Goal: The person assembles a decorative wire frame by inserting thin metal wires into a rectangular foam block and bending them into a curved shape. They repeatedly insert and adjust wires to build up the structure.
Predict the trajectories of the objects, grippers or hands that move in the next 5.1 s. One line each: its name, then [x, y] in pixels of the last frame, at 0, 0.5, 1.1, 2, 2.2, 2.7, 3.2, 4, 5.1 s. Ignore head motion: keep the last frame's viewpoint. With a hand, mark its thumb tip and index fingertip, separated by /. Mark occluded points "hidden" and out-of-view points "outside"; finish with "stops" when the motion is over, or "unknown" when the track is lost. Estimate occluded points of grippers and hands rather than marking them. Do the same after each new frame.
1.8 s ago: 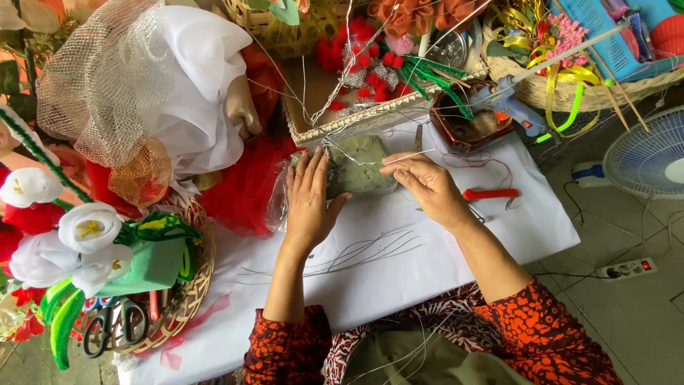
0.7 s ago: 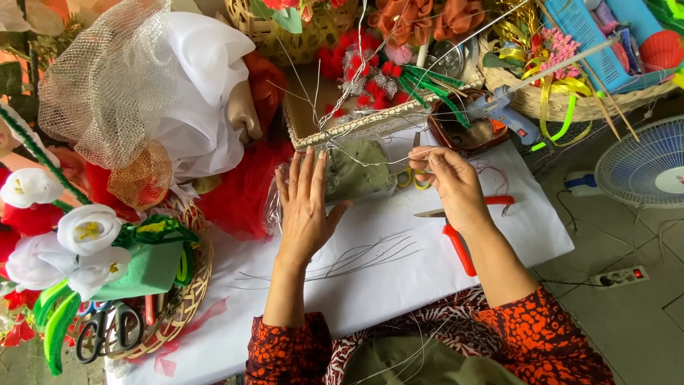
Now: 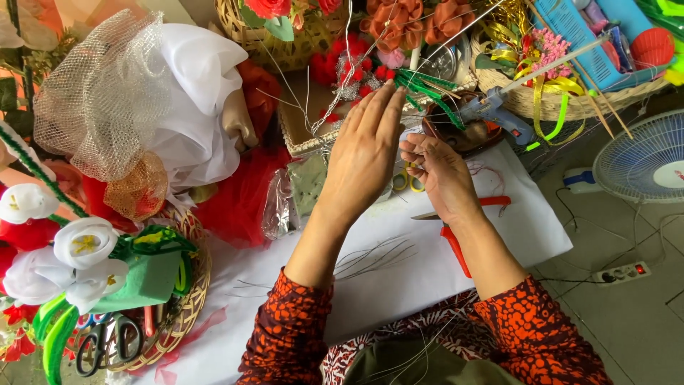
branching twisted silver wire frame: [329, 130] [329, 123] [321, 129] [318, 128] [323, 126] [316, 130] stops
left hand: [400, 127]/[402, 91] [387, 114]/[381, 119] [371, 108]/[371, 117] [382, 116]/[385, 132] [389, 121]/[387, 138] [387, 117]/[388, 109] [384, 110]/[381, 127] [397, 129]/[398, 130] [397, 130]/[391, 138]
right hand: [429, 146]/[411, 137] [431, 139]/[422, 116] [449, 132]/[442, 130] [416, 106]/[405, 105] [416, 101]/[393, 88] [400, 84]/[408, 80] [423, 98]/[433, 92] [427, 65]/[431, 87] [447, 156]/[438, 137]

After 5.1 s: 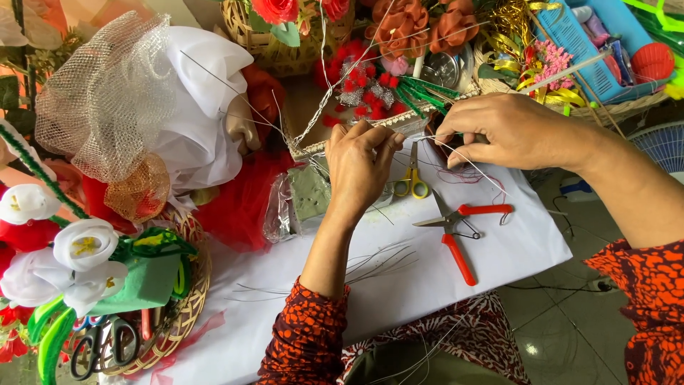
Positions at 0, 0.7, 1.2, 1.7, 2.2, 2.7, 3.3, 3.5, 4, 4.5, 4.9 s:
right hand: [450, 164]/[442, 144] [436, 101]/[479, 102] [438, 108]/[454, 102] [482, 138]/[458, 145] [462, 120]/[458, 116] [465, 95]/[477, 105] [459, 104]/[476, 101] [460, 105]/[475, 100] [484, 133]/[465, 136] [470, 150]/[462, 131] [476, 103]/[488, 92]

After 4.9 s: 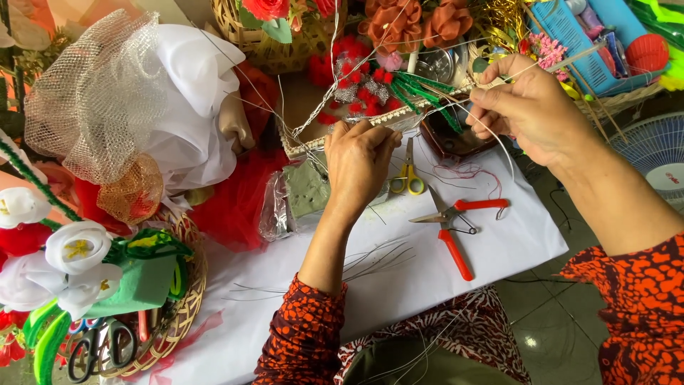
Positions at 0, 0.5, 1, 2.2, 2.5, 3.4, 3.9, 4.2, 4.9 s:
left hand: [398, 135]/[392, 145] [391, 123]/[388, 140] [398, 129]/[388, 144] [368, 116]/[363, 124] [370, 120]/[356, 91] [321, 136]/[309, 128] [323, 138]/[304, 138] [321, 140]/[306, 147] [317, 139]/[301, 136]
right hand: [474, 96]/[485, 85] [476, 121]/[463, 99] [465, 80]/[463, 85] [475, 79]/[465, 87] [474, 76]/[465, 84] [470, 61]/[462, 78] [462, 49]/[462, 72] [458, 31]/[461, 58] [456, 86]/[460, 55]

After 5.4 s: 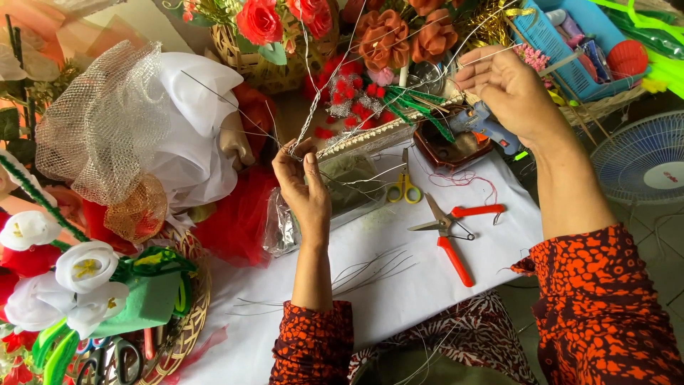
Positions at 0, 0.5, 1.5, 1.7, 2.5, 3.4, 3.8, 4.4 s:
left hand: [308, 157]/[297, 143] [301, 177]/[271, 162] [447, 96]/[436, 85] [444, 84]/[433, 89] [439, 85]/[431, 93] [442, 90]/[433, 97] [446, 89]/[445, 92] [440, 90]/[438, 96]
right hand: [482, 90]/[462, 65] [507, 117]/[499, 104] [459, 97]/[452, 95] [460, 95]/[450, 91] [483, 98]/[496, 81] [472, 67]/[468, 75] [481, 83]/[473, 89] [478, 118]/[463, 96]

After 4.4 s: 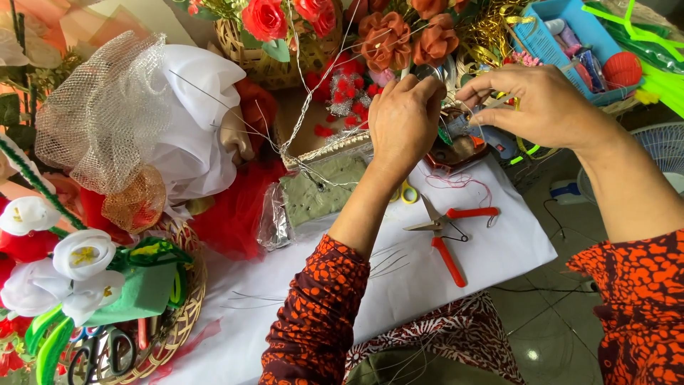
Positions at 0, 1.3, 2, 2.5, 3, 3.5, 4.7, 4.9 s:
right hand: [474, 119]/[460, 97] [478, 121]/[465, 83] [472, 122]/[458, 106] [472, 64]/[488, 50] [466, 75]/[472, 54] [453, 84]/[468, 75] [465, 75]/[463, 85] [468, 79]/[467, 86]

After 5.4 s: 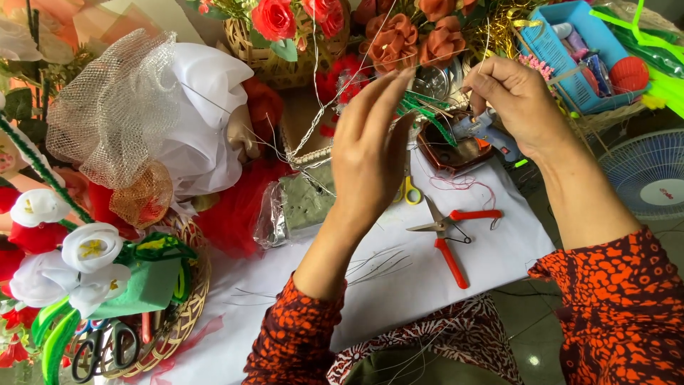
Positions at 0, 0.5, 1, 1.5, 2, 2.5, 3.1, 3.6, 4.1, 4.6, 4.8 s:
left hand: [408, 110]/[405, 73] [314, 176]/[310, 165] [318, 167]/[316, 165] [314, 161]/[315, 160] [316, 162]/[317, 156] [314, 164]/[316, 158] [314, 164]/[316, 159] [314, 163]/[315, 156] [312, 162]/[313, 157] [312, 163]/[314, 156] [310, 165]/[298, 147]
right hand: [469, 79]/[464, 88] [472, 70]/[463, 77] [478, 62]/[474, 65] [485, 57]/[479, 55] [502, 50]/[481, 54] [507, 69]/[503, 52] [467, 70]/[469, 59] [469, 64]/[467, 54] [519, 49]/[522, 35] [444, 135]/[440, 116] [444, 130]/[439, 125]

